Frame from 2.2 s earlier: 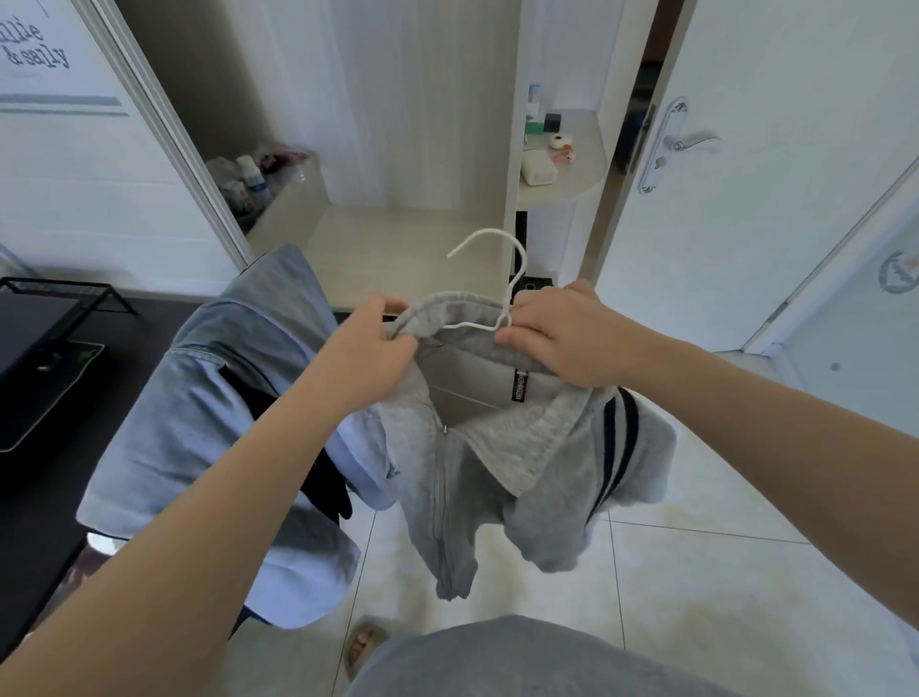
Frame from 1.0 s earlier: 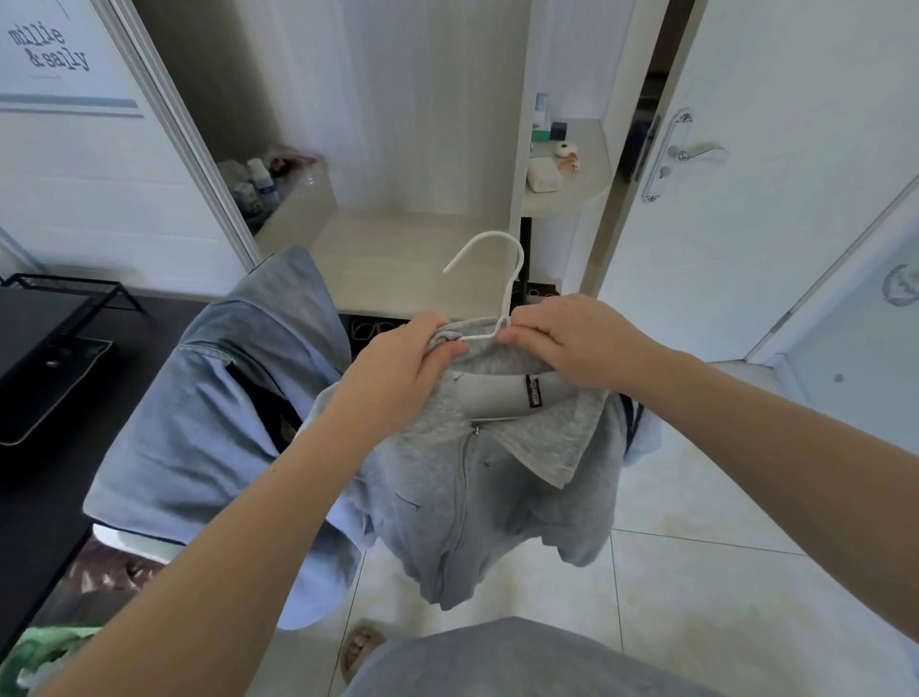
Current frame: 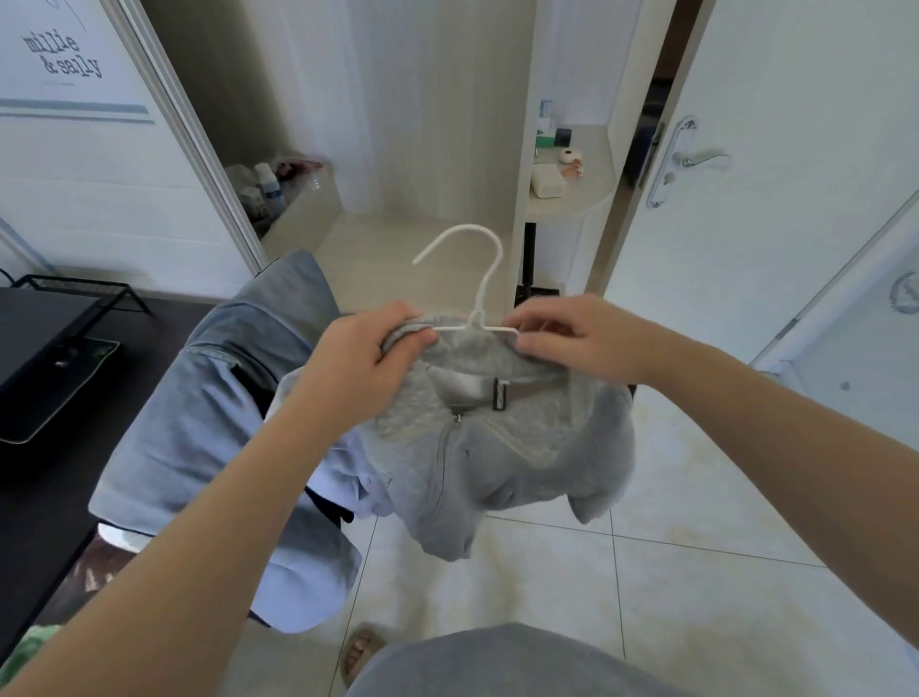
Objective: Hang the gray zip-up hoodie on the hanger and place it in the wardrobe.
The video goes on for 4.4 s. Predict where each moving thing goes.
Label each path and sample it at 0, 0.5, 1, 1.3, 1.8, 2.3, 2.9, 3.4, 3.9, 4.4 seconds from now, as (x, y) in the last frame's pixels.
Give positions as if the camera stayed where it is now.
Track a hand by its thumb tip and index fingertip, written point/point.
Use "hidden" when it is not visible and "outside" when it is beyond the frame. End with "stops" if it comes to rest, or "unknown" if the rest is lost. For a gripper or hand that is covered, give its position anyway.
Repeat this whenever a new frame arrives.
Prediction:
gray zip-up hoodie with navy stripes: (467, 431) (498, 469) (504, 476) (506, 463) (519, 458) (509, 468) (463, 468) (492, 428) (465, 347) (421, 126)
white wire hanger: (477, 320) (540, 316) (563, 350) (564, 325) (557, 324) (561, 338) (450, 303) (450, 292) (441, 131) outside
left hand: (427, 331)/(418, 342) (402, 391)/(416, 408) (406, 422)/(385, 429) (404, 392)/(373, 389) (361, 379)/(353, 352) (392, 382)/(402, 354) (350, 339)/(366, 338) (357, 329)/(374, 320) (354, 176)/(369, 175) outside
right hand: (514, 338)/(497, 334) (547, 322)/(561, 351) (571, 355)/(610, 378) (569, 332)/(595, 367) (558, 332)/(600, 362) (564, 350)/(606, 380) (598, 386)/(601, 394) (609, 315)/(636, 328) (563, 191)/(547, 206) outside

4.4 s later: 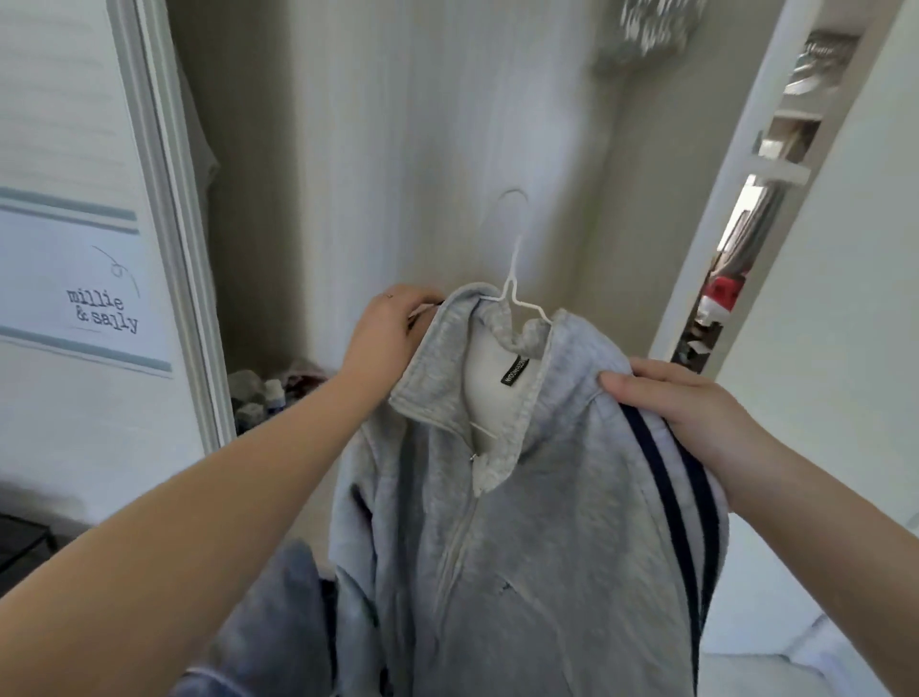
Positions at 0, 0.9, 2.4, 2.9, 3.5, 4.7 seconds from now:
gray zip-up hoodie with navy stripes: (524, 525) (427, 203) (383, 102) (346, 94) (229, 88) (260, 115)
white wire hanger: (511, 287) outside outside outside outside outside
left hand: (434, 311)/(444, 306) (470, 114)/(450, 65) (381, 54)/(382, 27) (292, 83)/(296, 62) (194, 84)/(183, 72) outside
right hand: (594, 385)/(580, 374) outside/(459, 10) outside outside outside outside

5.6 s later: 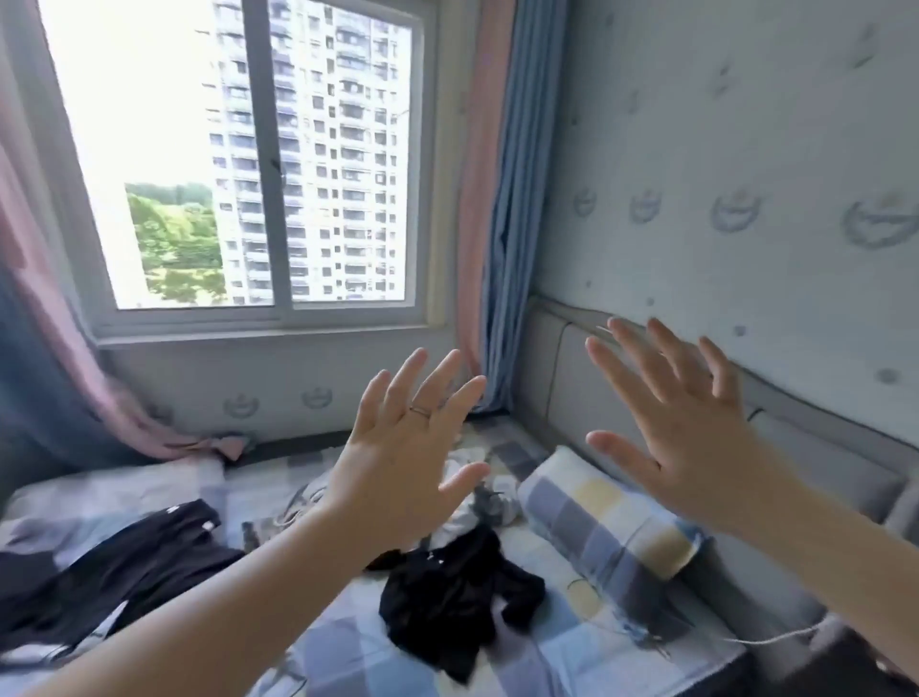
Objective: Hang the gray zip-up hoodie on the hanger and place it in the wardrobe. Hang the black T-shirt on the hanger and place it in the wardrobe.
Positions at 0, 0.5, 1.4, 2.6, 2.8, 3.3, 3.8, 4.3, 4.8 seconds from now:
black T-shirt with white print: (115, 575) (115, 575) (115, 575) (102, 599) (93, 606) (169, 564) (266, 540) (297, 512) (249, 525)
left hand: (488, 458)/(477, 371) (227, 552)/(200, 511) (147, 691)/(136, 673) (131, 635)/(132, 625) (105, 634)/(116, 625) (95, 596)/(110, 577) (272, 559)/(262, 551) (242, 490)/(244, 494) (276, 406)/(273, 405)
right hand: (592, 426)/(595, 350) (309, 503)/(306, 458) (215, 613)/(228, 589) (187, 613)/(184, 585) (190, 609)/(183, 593) (197, 528)/(215, 536) (273, 443)/(265, 457) (358, 418)/(354, 429) (296, 463)/(289, 459)

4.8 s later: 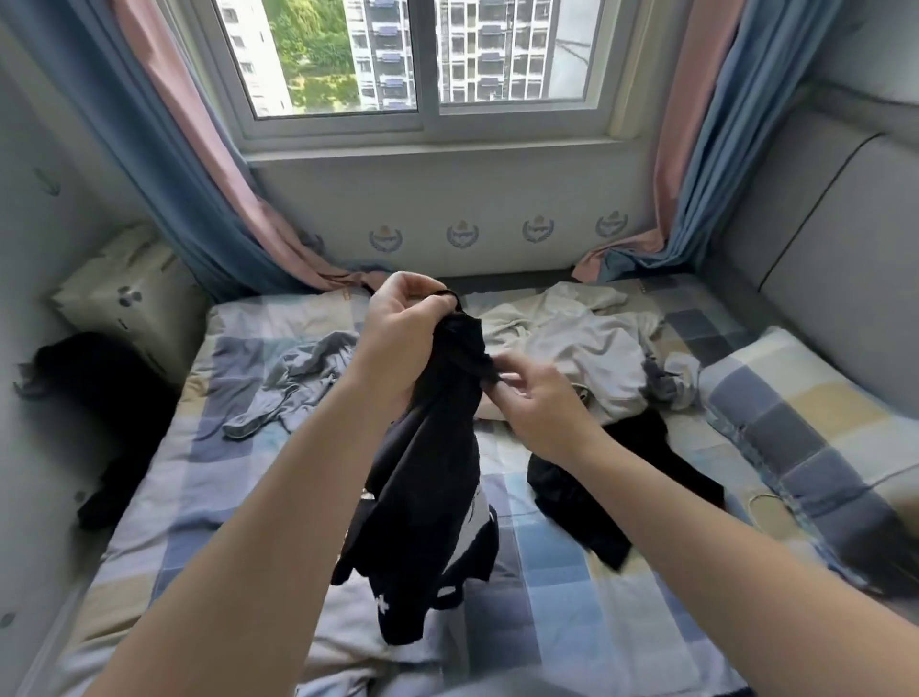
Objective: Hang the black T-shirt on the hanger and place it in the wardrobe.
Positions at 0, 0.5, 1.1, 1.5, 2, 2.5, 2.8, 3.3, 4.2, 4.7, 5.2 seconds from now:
black T-shirt with white print: (424, 481) (485, 454) (491, 448) (445, 437) (579, 468) (503, 473) (426, 447) (530, 477) (486, 520) (508, 474) (581, 482)
left hand: (454, 296)/(449, 293) (488, 371)/(490, 362) (453, 283)/(460, 294) (350, 272)/(361, 285) (530, 384)/(486, 305) (505, 280)/(500, 313) (395, 241)/(401, 276) (535, 461)/(528, 442) (512, 348)/(526, 371) (459, 368)/(466, 362) (537, 447)/(549, 453)
right hand: (480, 381)/(468, 373) (499, 264)/(520, 314) (561, 419)/(556, 409) (545, 367)/(534, 383) (513, 313)/(501, 318) (557, 438)/(550, 428) (527, 443)/(519, 452) (502, 265)/(511, 301) (504, 501)/(517, 495) (534, 394)/(521, 404) (597, 329)/(580, 323)

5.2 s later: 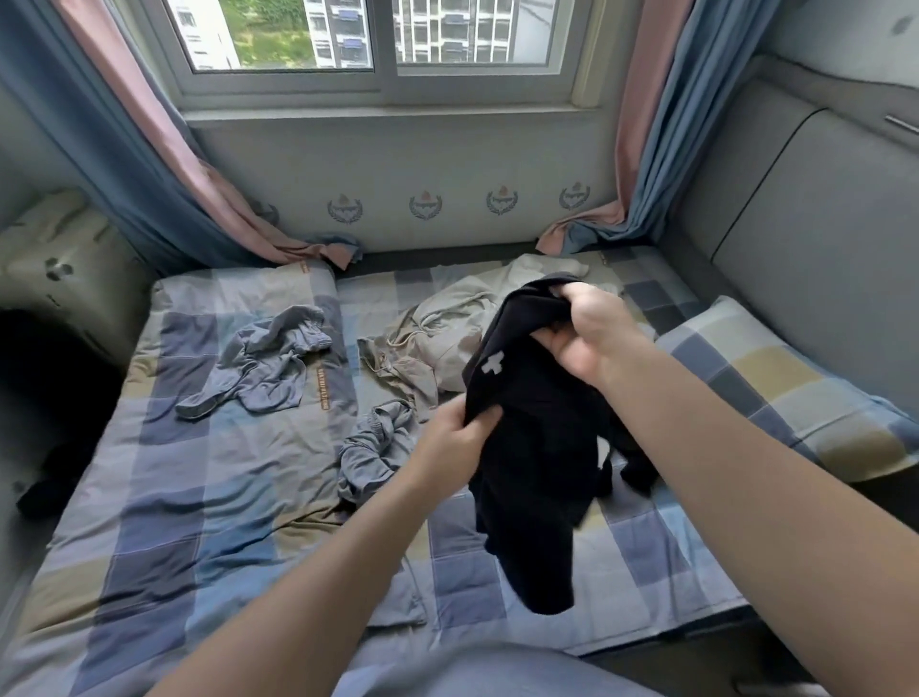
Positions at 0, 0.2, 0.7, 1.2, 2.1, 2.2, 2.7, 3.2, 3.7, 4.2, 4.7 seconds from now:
black T-shirt with white print: (534, 438) (488, 449) (431, 484) (440, 452) (499, 501) (485, 493) (506, 454) (482, 480) (465, 420) (452, 455) outside
left hand: (494, 409)/(506, 415) (454, 354)/(474, 357) (427, 342)/(440, 343) (385, 332)/(384, 333) (481, 370)/(498, 395) (470, 360)/(487, 391) (473, 413)/(473, 400) (374, 423)/(404, 413) (358, 305)/(374, 309) (397, 286)/(402, 302) outside
right hand: (551, 291)/(534, 285) (569, 316)/(568, 309) (432, 458)/(444, 445) (471, 408)/(473, 410) (555, 413)/(547, 392) (564, 411)/(555, 402) (489, 345)/(485, 355) (602, 383)/(579, 375) (621, 330)/(588, 335) (741, 454)/(718, 469) unknown

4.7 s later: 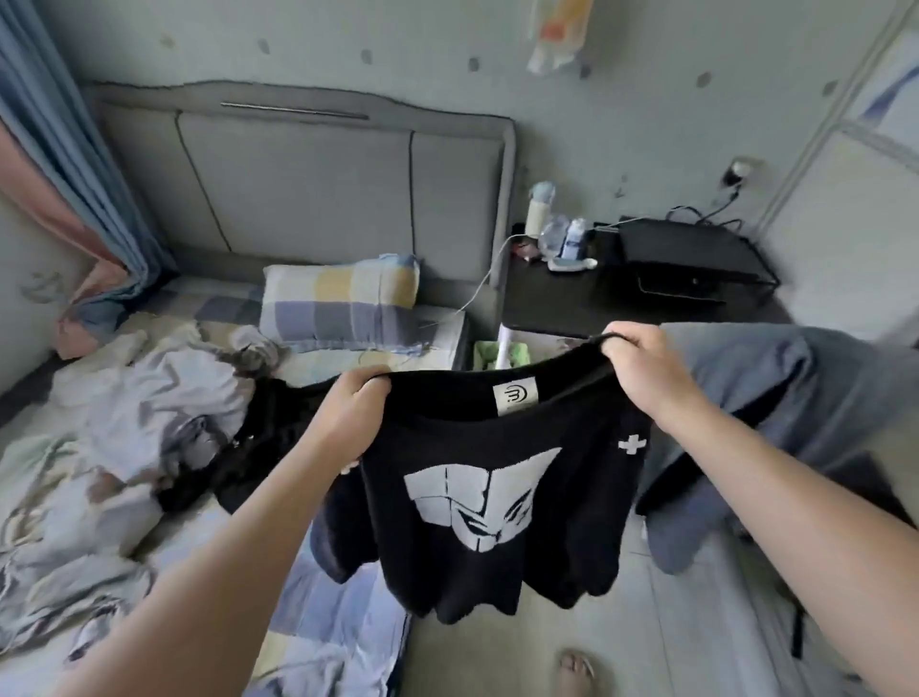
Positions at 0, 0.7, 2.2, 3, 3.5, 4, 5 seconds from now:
black T-shirt with white print: (481, 489) outside outside outside outside outside outside
left hand: (381, 379)/(409, 377) outside outside unknown
right hand: (607, 346)/(619, 363) outside unknown

